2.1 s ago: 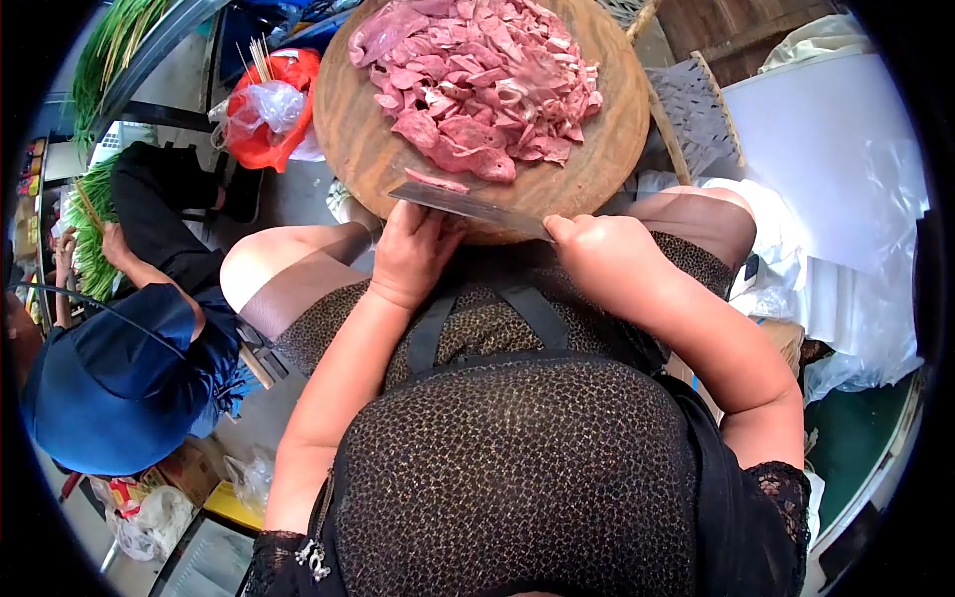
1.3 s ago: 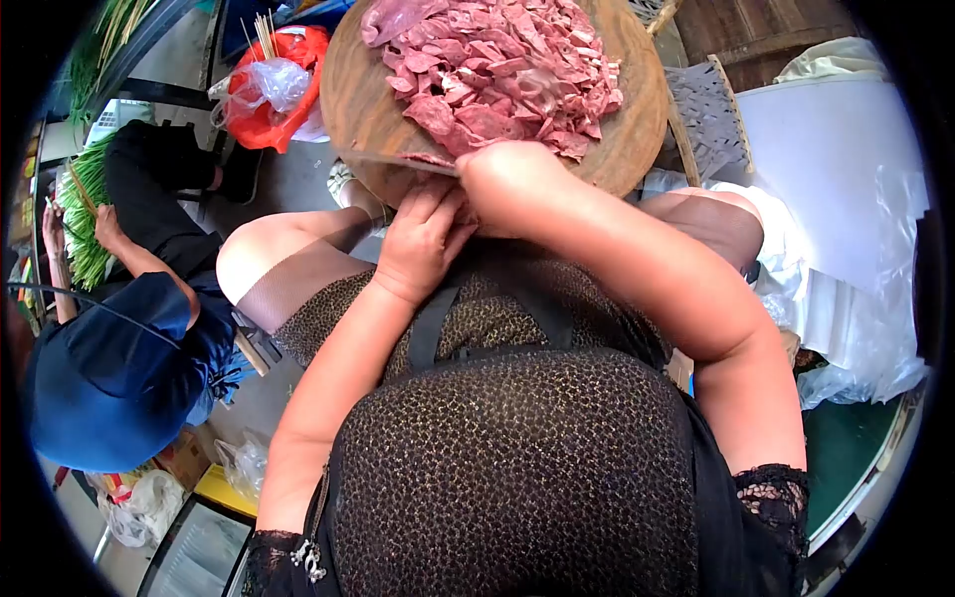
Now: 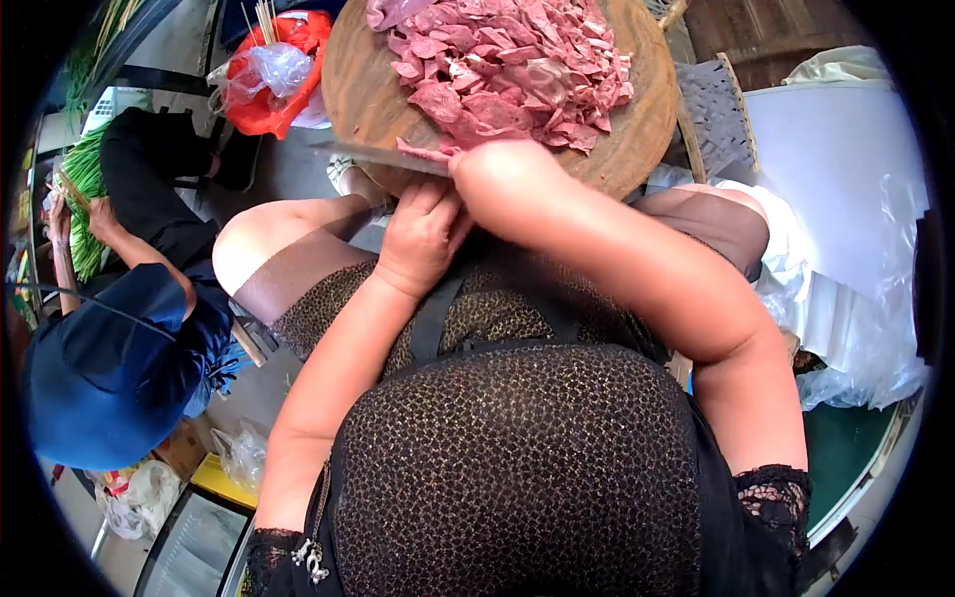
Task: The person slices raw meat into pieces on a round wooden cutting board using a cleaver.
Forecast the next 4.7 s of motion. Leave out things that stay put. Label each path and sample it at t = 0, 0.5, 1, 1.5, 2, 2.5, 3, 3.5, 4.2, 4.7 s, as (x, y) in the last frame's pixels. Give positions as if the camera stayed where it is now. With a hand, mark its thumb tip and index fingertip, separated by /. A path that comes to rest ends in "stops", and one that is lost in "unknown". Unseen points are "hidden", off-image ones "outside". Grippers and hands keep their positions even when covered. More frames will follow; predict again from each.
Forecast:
cleaver: (388, 157) (494, 194) (469, 191) (412, 86) (494, 202) (465, 195) (397, 118) (490, 206) (416, 150) (498, 194)
chunk of raw meat: (427, 155) (455, 178) (450, 172) (451, 183) (455, 180) (448, 176) (448, 182) (449, 186) (455, 190) (451, 184)
right hand: (471, 184)/(475, 185) (584, 233)/(575, 219) (570, 231)/(571, 228) (492, 148)/(498, 141) (590, 247)/(587, 231) (569, 234)/(573, 234) (472, 164)/(473, 151) (582, 249)/(579, 234) (498, 187)/(502, 185) (578, 237)/(578, 225)

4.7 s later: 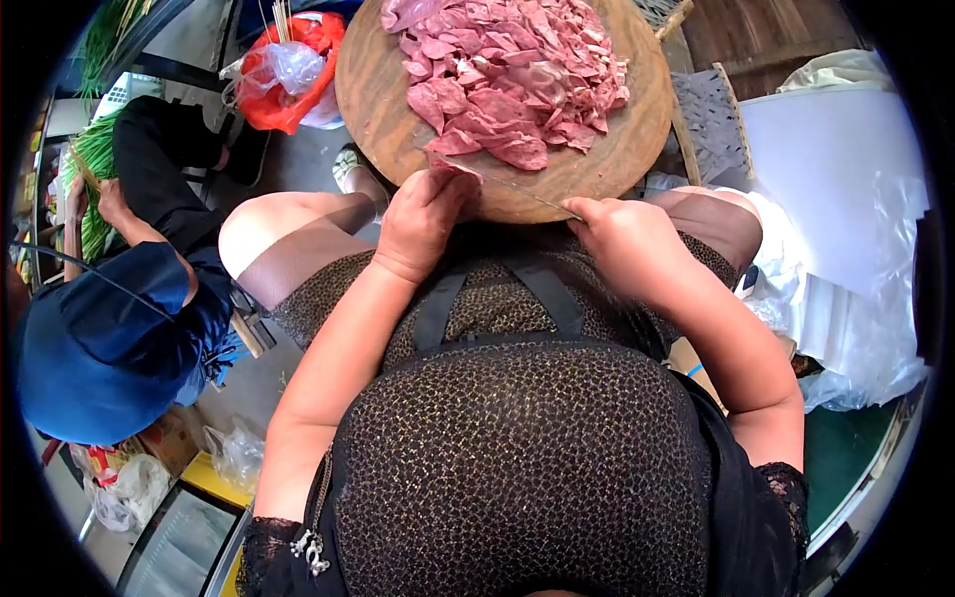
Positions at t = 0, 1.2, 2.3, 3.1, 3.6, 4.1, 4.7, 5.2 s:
cleaver: (500, 184) (479, 191) (493, 196) (415, 115) (444, 169) (505, 207) (407, 164) (477, 178)
left hand: (464, 199)/(471, 181) (458, 202)/(468, 178) (464, 205)/(467, 185) (451, 206)/(461, 189) (455, 207)/(464, 193) (457, 207)/(461, 190) (453, 209)/(464, 193) (448, 209)/(457, 197)
right hand: (575, 224)/(576, 215) (574, 234)/(572, 230) (583, 237)/(584, 230) (486, 170)/(492, 154) (529, 193)/(533, 197) (576, 240)/(576, 235) (493, 201)/(494, 204) (553, 228)/(566, 221)

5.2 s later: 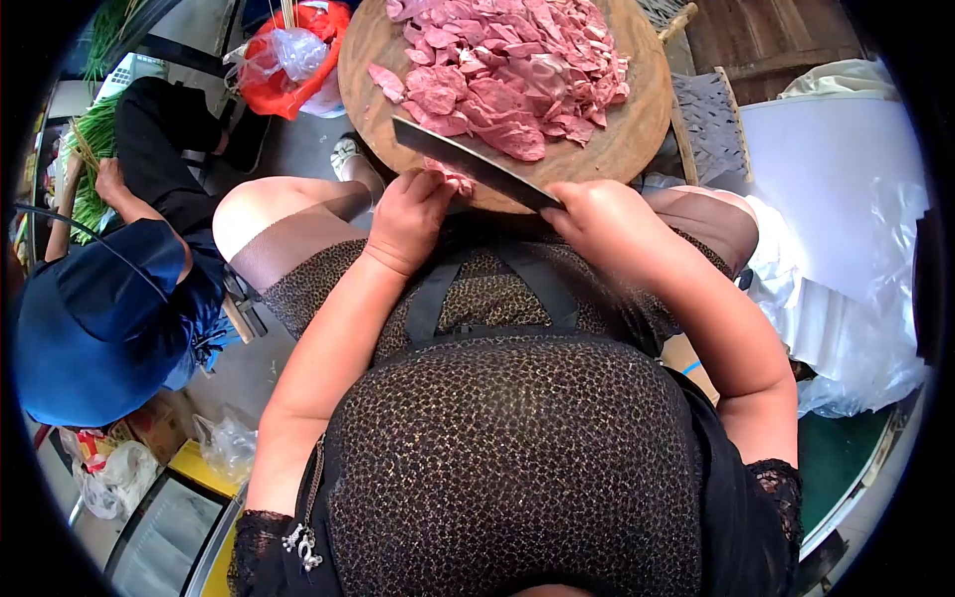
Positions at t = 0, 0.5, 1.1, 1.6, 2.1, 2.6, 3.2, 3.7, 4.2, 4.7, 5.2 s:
cleaver: (475, 164) (429, 160) (579, 77) (581, 86) (582, 83) (586, 85) (587, 83) (586, 85) (583, 86) (583, 85) (541, 172)
chunk of raw meat: (454, 179) (450, 165) (447, 147) hidden hidden hidden hidden hidden hidden hidden hidden
stack of broad raw meat slices: (513, 137) (513, 137) (513, 137) (521, 137) (530, 147) (498, 162) stops
left hand: (444, 196)/(453, 184) (447, 197)/(456, 184) (437, 161)/(430, 155) (502, 149)/(500, 117) (526, 160)/(516, 133) (487, 187)/(471, 146) (492, 160)/(487, 153) (491, 187)/(481, 170) (493, 188)/(486, 173) (498, 176)/(496, 144) (484, 189)/(496, 167)
right hand: (548, 216)/(561, 211) (516, 199)/(516, 202) (607, 146)/(608, 145) (607, 152)/(611, 153) (606, 152)/(612, 156) (606, 154)/(612, 156) (607, 153)/(612, 156) (607, 154)/(611, 157) (608, 154)/(611, 155) (609, 153)/(610, 155) (610, 228)/(608, 216)

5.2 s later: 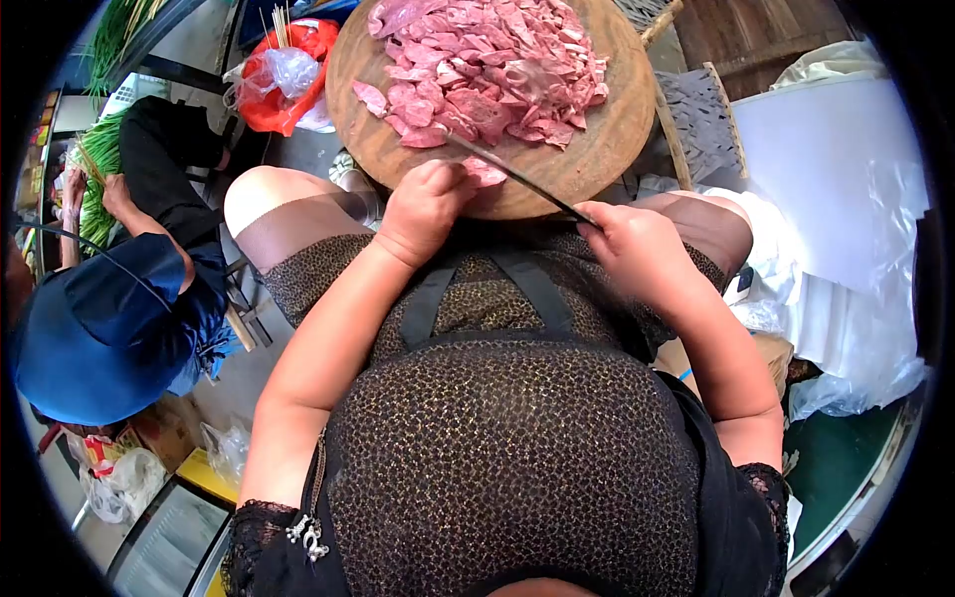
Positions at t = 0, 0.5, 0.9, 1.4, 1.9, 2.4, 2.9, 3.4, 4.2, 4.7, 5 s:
cleaver: (515, 176) (500, 176) (490, 170) (590, 155) (573, 166) (508, 181) (476, 181) (481, 174) (596, 139) (565, 158) (562, 160)
raw meat slice: hidden hidden hidden hidden (473, 156) (461, 179) (461, 166) (457, 162) hidden hidden hidden
left hand: (465, 197)/(475, 174) (468, 195)/(484, 176) (470, 194)/(485, 179) (478, 107)/(472, 80) (466, 159)/(462, 158) (447, 198)/(454, 181) (440, 198)/(454, 178) (433, 195)/(436, 172) (477, 97)/(471, 59) (445, 133)/(448, 121) (457, 111)/(445, 106)
right hand: (587, 228)/(585, 216) (589, 218)/(597, 216) (580, 209)/(585, 207) (648, 211)/(662, 211) (629, 218)/(642, 218) (575, 226)/(591, 222) (563, 214)/(568, 216) (573, 211)/(573, 217) (642, 211)/(648, 210) (616, 213)/(626, 214) (614, 215)/(623, 217)

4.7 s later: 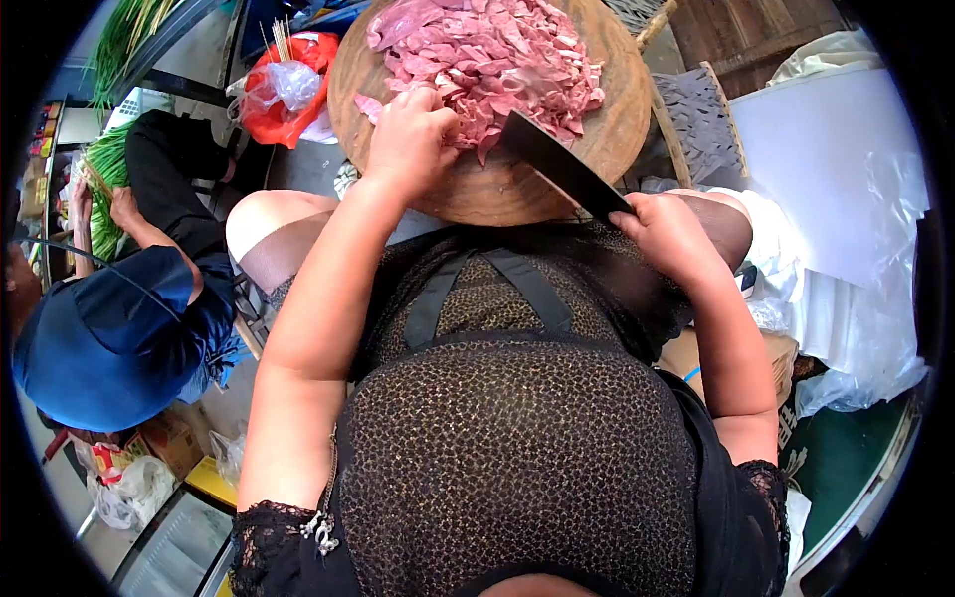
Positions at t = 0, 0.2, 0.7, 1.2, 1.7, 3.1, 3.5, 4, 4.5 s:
cleaver: (563, 164) (560, 166) (559, 167) (559, 166) (561, 166) (562, 166) (559, 166) (495, 185) (467, 190)
stack of oval raw meat slices: hidden (460, 120) (468, 183) (461, 177) (454, 178) stops
left hand: (446, 143)/(448, 131) (456, 122)/(444, 117) (465, 172)/(463, 150) (445, 200)/(447, 171) (439, 159)/(449, 140) (462, 187)/(461, 178) (454, 202)/(451, 161) (439, 214)/(443, 191) (441, 212)/(456, 191)
right hand: (614, 217)/(624, 217) (612, 219)/(622, 220) (612, 221)/(622, 220) (611, 221)/(621, 219) (611, 221)/(621, 221) (611, 222)/(622, 221) (611, 222)/(622, 221) (568, 229)/(580, 223) (546, 221)/(558, 220)

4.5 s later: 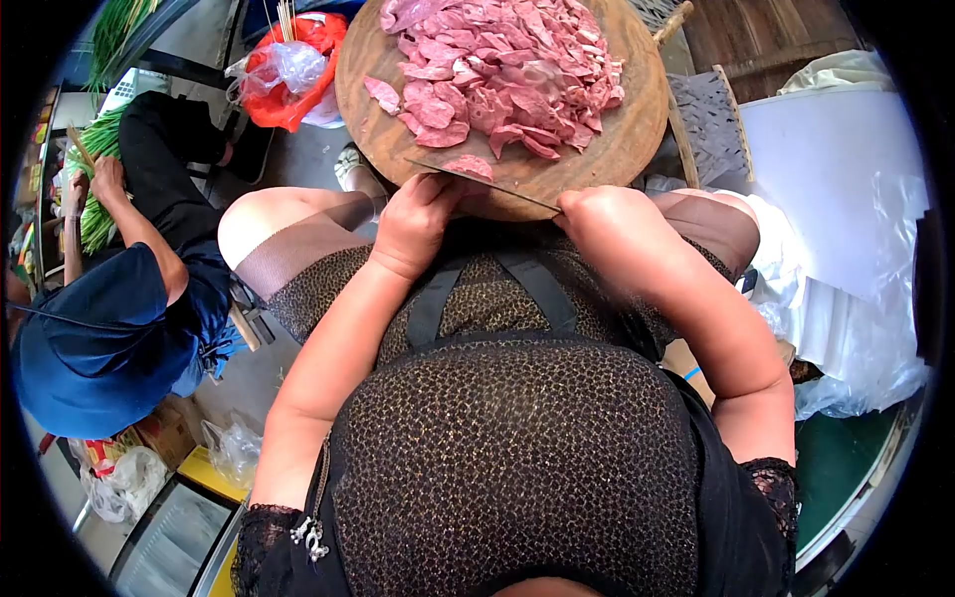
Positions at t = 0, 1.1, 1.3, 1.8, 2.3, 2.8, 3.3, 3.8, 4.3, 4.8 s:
cleaver: (485, 184) (571, 106) (564, 68) (600, 56) (577, 101) (582, 114) (580, 153) stops
rounded raw meat slice: hidden hidden hidden hidden hidden (511, 139) (507, 159) stops
small raw meat slice: hidden hidden hidden hidden hidden hidden hidden hidden (451, 158) (514, 118)
left hand: (455, 204)/(471, 184) (504, 164)/(513, 149) (503, 166)/(506, 156) (503, 77)/(508, 52) (474, 118)/(486, 94) (508, 145)/(511, 128) (492, 185)/(490, 170) (484, 179)/(488, 165) (472, 197)/(479, 181) (488, 150)/(500, 133)
right hand: (566, 219)/(578, 219) (637, 154)/(639, 150) (621, 117)/(628, 113) (630, 122)/(635, 131) (617, 164)/(625, 167) (623, 184)/(629, 184) (625, 214)/(633, 212) stops

